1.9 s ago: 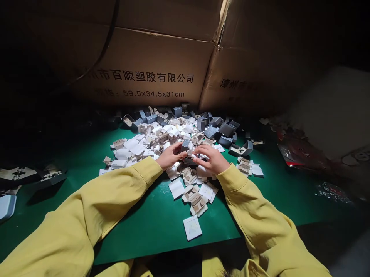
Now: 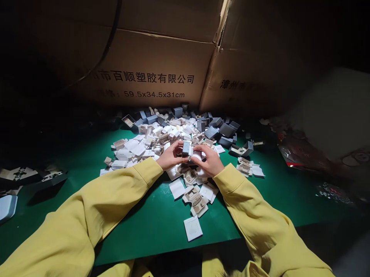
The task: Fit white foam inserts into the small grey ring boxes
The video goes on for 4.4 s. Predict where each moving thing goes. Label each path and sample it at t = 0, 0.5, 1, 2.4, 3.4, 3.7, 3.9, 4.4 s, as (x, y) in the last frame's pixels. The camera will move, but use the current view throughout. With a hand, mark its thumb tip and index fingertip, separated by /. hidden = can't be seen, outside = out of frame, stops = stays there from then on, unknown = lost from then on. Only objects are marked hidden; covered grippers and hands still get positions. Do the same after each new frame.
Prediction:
right hand: (192, 158)/(193, 151) (193, 158)/(193, 150) (193, 161)/(191, 158) (191, 158)/(192, 148) (190, 158)/(191, 155) (190, 157)/(191, 155) (190, 158)/(190, 155) (190, 158)/(189, 158)

